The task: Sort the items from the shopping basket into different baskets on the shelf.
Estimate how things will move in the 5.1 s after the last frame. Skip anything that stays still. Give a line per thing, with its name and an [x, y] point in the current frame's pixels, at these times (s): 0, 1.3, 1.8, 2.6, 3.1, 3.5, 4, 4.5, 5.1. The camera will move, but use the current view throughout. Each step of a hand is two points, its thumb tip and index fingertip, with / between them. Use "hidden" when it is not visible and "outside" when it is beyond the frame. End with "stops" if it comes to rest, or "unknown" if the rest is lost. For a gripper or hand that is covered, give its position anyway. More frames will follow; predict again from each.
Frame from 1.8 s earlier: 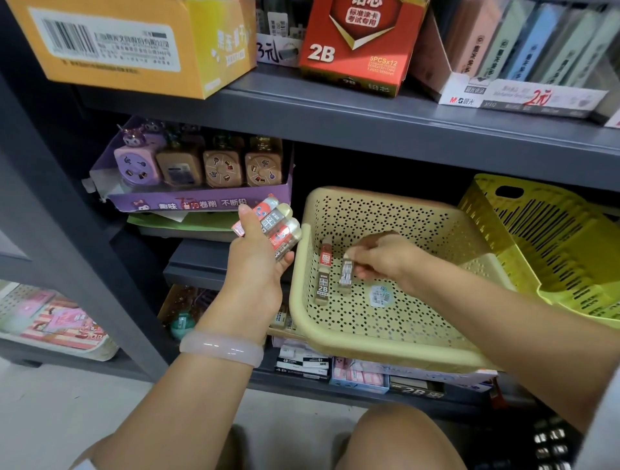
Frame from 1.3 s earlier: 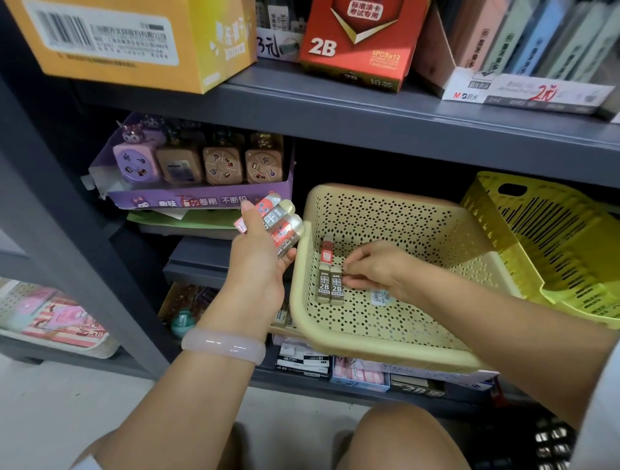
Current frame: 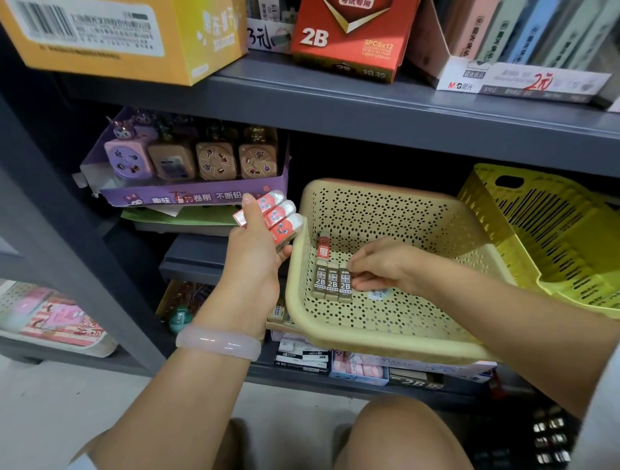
red-sleeved eraser: [286, 228] [337, 249] stops
red-sleeved eraser: [278, 214] [274, 212] [281, 213] [350, 246] [344, 252] stops
red-sleeved eraser: [263, 205] [259, 202] [265, 202] [265, 203] [271, 200] [277, 206] [279, 214] [367, 230] [356, 251]
left hand: [248, 190]/[279, 205] [244, 187]/[273, 200] [248, 188]/[269, 201] [247, 189]/[267, 204] [251, 183]/[268, 199] [261, 187]/[271, 201] [261, 203]/[282, 201] [261, 202]/[284, 200] [264, 203]/[294, 199]
right hand: [346, 270]/[346, 272] [339, 231]/[340, 234] [296, 198]/[296, 202] [351, 228]/[351, 234] [322, 192]/[312, 195] [290, 198]/[291, 196] [289, 201]/[297, 203] [366, 208]/[362, 214] [359, 229]/[360, 238]

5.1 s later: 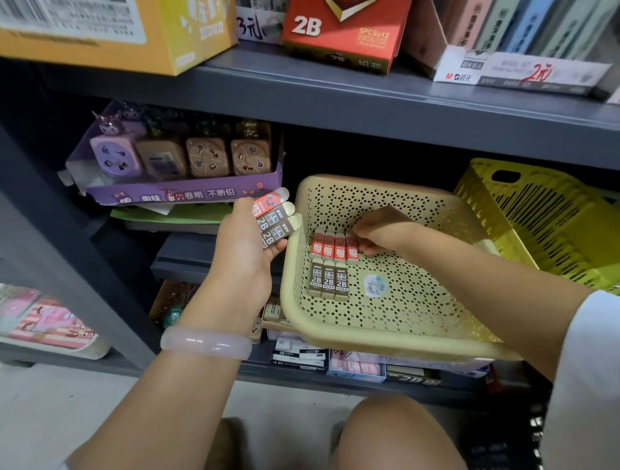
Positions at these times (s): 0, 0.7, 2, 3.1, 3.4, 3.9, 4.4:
red-sleeved eraser: [268, 203] [279, 200] [362, 249] stops
dark 2B eraser: [274, 217] [283, 216] [281, 215] [291, 208] [305, 197] [353, 282] [352, 282]
dark 2B eraser: hidden hidden [278, 200] [289, 191] [288, 190] [289, 197] [314, 199]
dark 2B eraser: [280, 231] [287, 231] [282, 231] [292, 225] [289, 225] [290, 224] [298, 223]
left hand: [258, 200]/[288, 196] [263, 188]/[272, 198] [260, 194]/[271, 198] [266, 184]/[277, 193] [269, 190]/[281, 196] [270, 190]/[279, 196] [298, 193]/[312, 194]
right hand: [355, 226]/[356, 235] [290, 195]/[295, 193] [350, 262]/[350, 227] [305, 203]/[307, 207] [329, 191]/[327, 188] [357, 265]/[355, 265] [332, 193]/[327, 193]

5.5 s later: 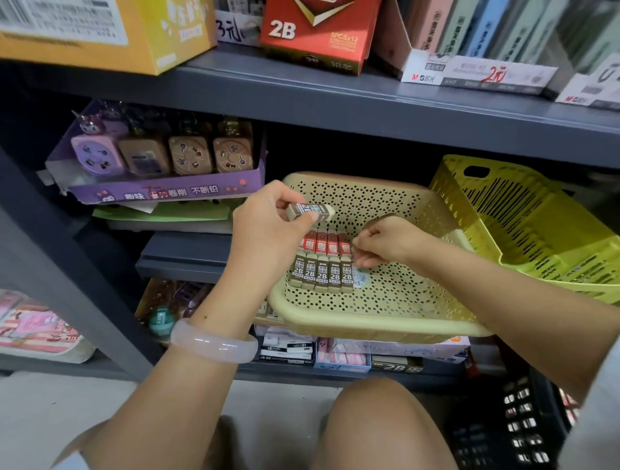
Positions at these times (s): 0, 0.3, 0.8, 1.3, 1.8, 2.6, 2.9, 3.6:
dark 2B eraser: [311, 211] [320, 209] [360, 268] [358, 273] stops
left hand: [315, 206]/[308, 201] [322, 209]/[312, 205] [319, 206]/[325, 190] [307, 202]/[315, 185] [297, 196]/[308, 187] [298, 197]/[311, 190] [298, 198]/[311, 191] [394, 235]/[428, 234]
right hand: [351, 242]/[352, 251] [334, 198]/[325, 204] [360, 250]/[358, 254] [346, 274]/[347, 257] [345, 291]/[339, 260] [342, 246]/[343, 238] [342, 238]/[342, 224] [431, 243]/[412, 236]

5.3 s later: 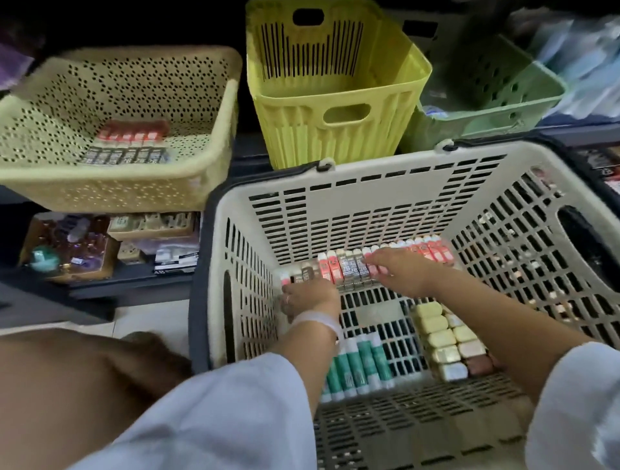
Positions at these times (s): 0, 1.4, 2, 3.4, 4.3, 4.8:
bunch of red and dark erasers: [310, 272] [337, 275] [358, 227] outside outside outside
dark 2B eraser: hidden hidden hidden [150, 151] [144, 145] [128, 142]
red-sleeved eraser: hidden hidden [375, 215] outside outside outside
left hand: [315, 281]/[286, 288] [343, 258]/[328, 266] [368, 213]/[364, 217] outside outside outside
right hand: [371, 270]/[359, 251] [357, 285]/[338, 259] [375, 206]/[373, 205] [158, 144]/[162, 141] [144, 161]/[146, 131] outside

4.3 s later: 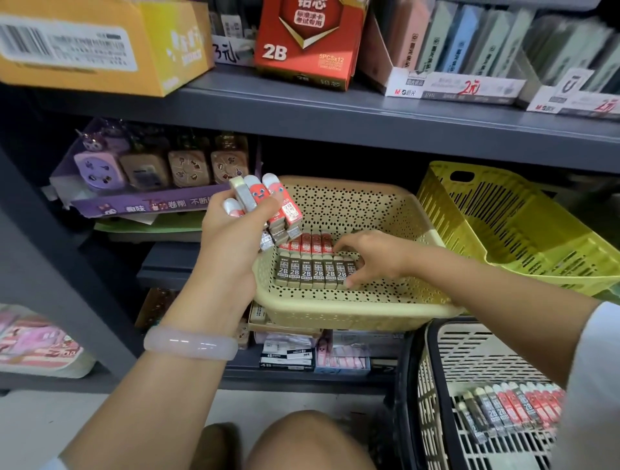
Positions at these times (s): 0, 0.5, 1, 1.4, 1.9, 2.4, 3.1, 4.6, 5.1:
bunch of red and dark erasers: [263, 211] [277, 212] [266, 211] [257, 210] [268, 210] [256, 212] [257, 211] [264, 211] [266, 219]
red-sleeved eraser: [283, 200] [297, 203] [324, 187] [337, 243] stops
dark 2B eraser: hidden hidden [285, 198] [277, 196] [287, 200] [319, 192] [363, 272] stops
dark 2B eraser: hidden hidden hidden hidden hidden [285, 214] [286, 214] [374, 273] [374, 273]
red-sleeved eraser: [260, 194] [276, 196] [264, 196] [255, 194] [266, 197] [254, 195] [256, 196] [271, 200] [294, 202]
left hand: [279, 189]/[262, 186] [294, 190]/[276, 188] [280, 189]/[267, 182] [272, 188]/[260, 182] [281, 191]/[269, 187] [271, 188]/[262, 184] [273, 189]/[262, 185] [286, 191]/[277, 192] [278, 198]/[277, 201]
right hand: [338, 280]/[331, 249] [292, 206]/[280, 179] [325, 184]/[321, 174] [336, 232]/[335, 231] [297, 192]/[288, 185] [320, 190]/[317, 179] [361, 267]/[355, 261] [331, 218]/[327, 223] [298, 190]/[292, 179]

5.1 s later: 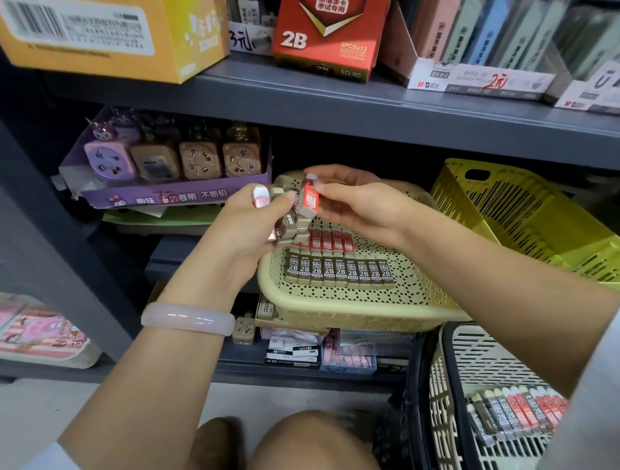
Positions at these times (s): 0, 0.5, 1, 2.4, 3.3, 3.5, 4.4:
red-sleeved eraser: [309, 197] [359, 241] [360, 246] stops
dark 2B eraser: [302, 230] [397, 273] stops
dark 2B eraser: hidden [292, 215] [291, 215] [297, 223] [407, 266] [408, 268] [408, 277]
dark 2B eraser: hidden hidden hidden hidden [285, 226] [284, 226] [297, 218]
right hand: [312, 185]/[306, 173] [357, 229]/[360, 227] [324, 228]/[328, 232] [290, 207]/[284, 205] [404, 244]/[400, 224] [412, 251]/[402, 230] [298, 209]/[294, 202]

